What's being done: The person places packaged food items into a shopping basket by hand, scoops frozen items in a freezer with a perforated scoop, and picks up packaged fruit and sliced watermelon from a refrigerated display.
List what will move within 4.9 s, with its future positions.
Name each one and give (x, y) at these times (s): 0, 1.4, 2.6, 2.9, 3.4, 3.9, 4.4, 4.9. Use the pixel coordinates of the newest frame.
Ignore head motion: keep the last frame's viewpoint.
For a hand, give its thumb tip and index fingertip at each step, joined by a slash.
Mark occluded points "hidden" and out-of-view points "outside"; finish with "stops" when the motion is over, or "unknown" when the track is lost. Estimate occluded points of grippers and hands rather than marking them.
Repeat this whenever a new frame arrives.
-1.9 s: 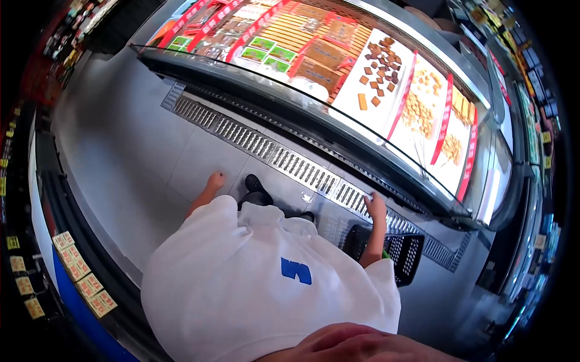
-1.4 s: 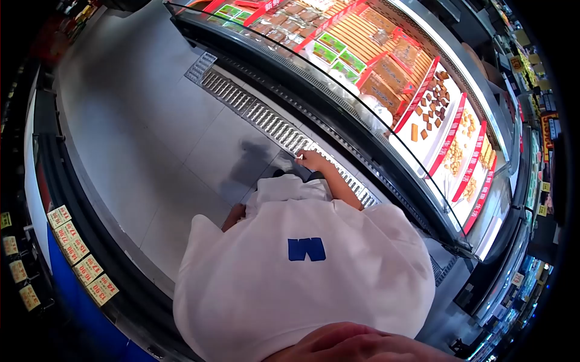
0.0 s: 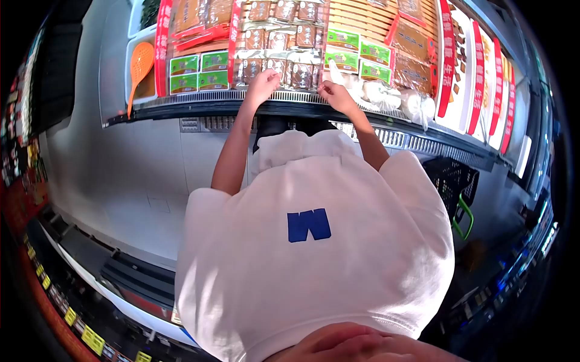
small clear packet of brown dried tofu: (302, 76) (310, 57) outside outside stops
small clear packet of brown dried tofu: hidden hidden (279, 67) (279, 67) (276, 71) (275, 73) (285, 49) (361, 28)
left hand: (280, 76)/(279, 78) (295, 58)/(293, 59) (317, 32)/(313, 31) (269, 80)/(266, 77) (273, 56)/(269, 49) (269, 58)/(263, 60) (267, 39)/(266, 40) (345, 12)/(343, 13)
right hand: (319, 90)/(321, 90) (329, 74)/(334, 70) (362, 1)/outside (371, 1)/(373, 1) (361, 54)/(357, 54) (350, 66)/(346, 66) (323, 58)/(324, 53) (367, 43)/(365, 39)

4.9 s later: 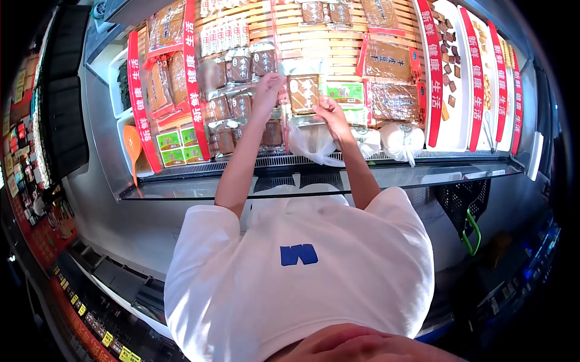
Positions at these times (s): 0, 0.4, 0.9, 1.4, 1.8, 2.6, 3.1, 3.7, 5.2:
small clear packet of brown dried tofu: (304, 93) (306, 30) (290, 15) stops
small clear packet of brown dried tofu: (225, 140) (225, 140) (225, 140) (225, 140) (225, 140) (223, 139) (222, 141) (265, 116) (299, 51)
left hand: (283, 78)/(283, 77) (251, 99)/(252, 96) (231, 157)/(232, 154) (237, 149)/(238, 147) (234, 152)/(230, 150) (237, 142)/(213, 135) (234, 143)/(209, 133) (283, 131)/(254, 108) (245, 165)/(236, 158)
right hand: (316, 106)/(315, 99) (312, 37)/(315, 37) (296, 19)/(302, 17) (306, 24)/(313, 16) (316, 84)/(315, 83) (294, 156)/(292, 154) (278, 155)/(277, 152) (277, 145)/(284, 135) (309, 65)/(313, 60)

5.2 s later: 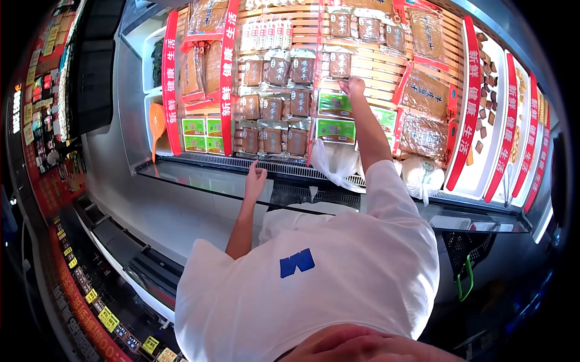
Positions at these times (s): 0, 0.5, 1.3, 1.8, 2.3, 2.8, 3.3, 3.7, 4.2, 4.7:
small clear packet of brown dried tofu: (271, 140) (271, 140) (271, 140) (271, 140) (271, 140) (271, 140) (270, 146) (271, 142) (270, 143) (258, 146)
left hand: (265, 170)/(257, 160) (263, 173)/(256, 164) (263, 168)/(258, 160) (260, 154)/(256, 148) (259, 132)/(255, 125) (261, 128)/(259, 126) (258, 133)/(257, 132) (255, 138)/(256, 129) (259, 153)/(257, 153) (248, 154)/(251, 147)
right hand: (347, 81)/(352, 77) (350, 80)/(354, 76) (348, 76)/(352, 69) (355, 100)/(352, 98) (310, 168)/(308, 165) (297, 176)/(296, 172) (289, 176)/(288, 172) (284, 175)/(285, 172) (271, 175)/(278, 178) (265, 173)/(272, 177)

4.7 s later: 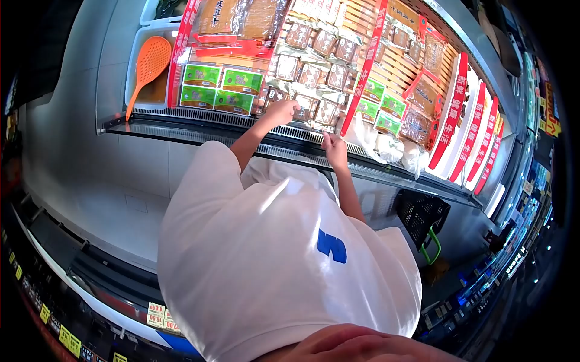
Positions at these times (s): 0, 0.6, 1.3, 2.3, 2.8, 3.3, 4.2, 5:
left hand: (292, 114)/(297, 107) (291, 109)/(293, 107) (302, 116)/(307, 114) (400, 226)/(400, 223) (405, 239)/(405, 238) (435, 256)/(437, 255) (435, 251)/(436, 249) (453, 239)/(453, 237)
right hand: (323, 135)/(326, 140) (321, 136)/(319, 142) (336, 149)/(333, 143) (390, 242)/(391, 238) (382, 251)/(382, 249) (422, 260)/(424, 261) (433, 253)/(432, 252) (452, 241)/(451, 242)

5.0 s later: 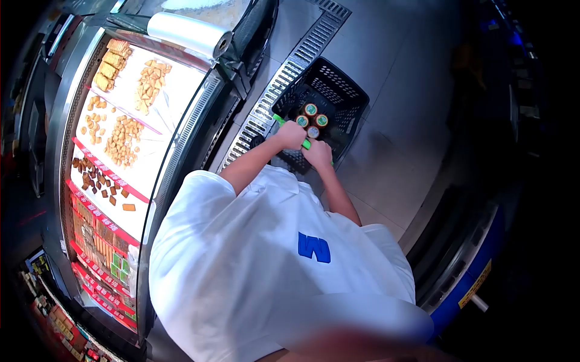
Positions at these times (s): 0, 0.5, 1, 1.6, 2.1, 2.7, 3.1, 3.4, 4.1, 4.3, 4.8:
black shopping basket with green handle: (319, 110) (344, 83) (357, 55) (363, 38) (372, 22) (371, 5) outside outside outside outside outside
left hand: (298, 145)/(295, 141) (338, 92)/(335, 90) (371, 57)/(368, 53) (389, 26)/(387, 25) (396, 7)/(394, 5) outside outside outside outside outside outside
right hand: (303, 148)/(309, 145) (342, 96)/(348, 95) (377, 57)/(380, 54) (394, 29)/(396, 30) (406, 12)/(408, 9) outside outside outside outside outside outside

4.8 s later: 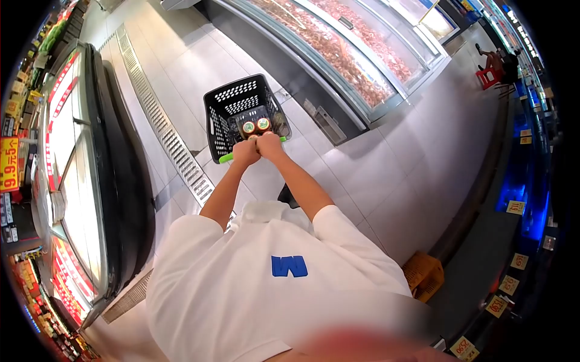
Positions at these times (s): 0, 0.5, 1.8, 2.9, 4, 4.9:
black shopping basket with green handle: (246, 118) (240, 90) (217, 44) (222, 50) (239, 38) (250, 38)
sliding glass freezer lid: (331, 50) (331, 50) (347, 29) (389, 36) (394, 45) (394, 45)
orange perforated scoop: hidden hidden (343, 31) (343, 31) (345, 30) (337, 14)
left hand: (257, 153)/(255, 145) (252, 118)/(247, 117) (207, 53)/(199, 56) (204, 55)/(201, 58) (232, 40)/(227, 45) (249, 51)/(241, 56)
right hand: (261, 147)/(262, 145) (254, 117)/(252, 111) (354, 34)/(356, 36) (380, 24)/(385, 29) (347, 49)/(350, 53) (339, 31)/(341, 36)

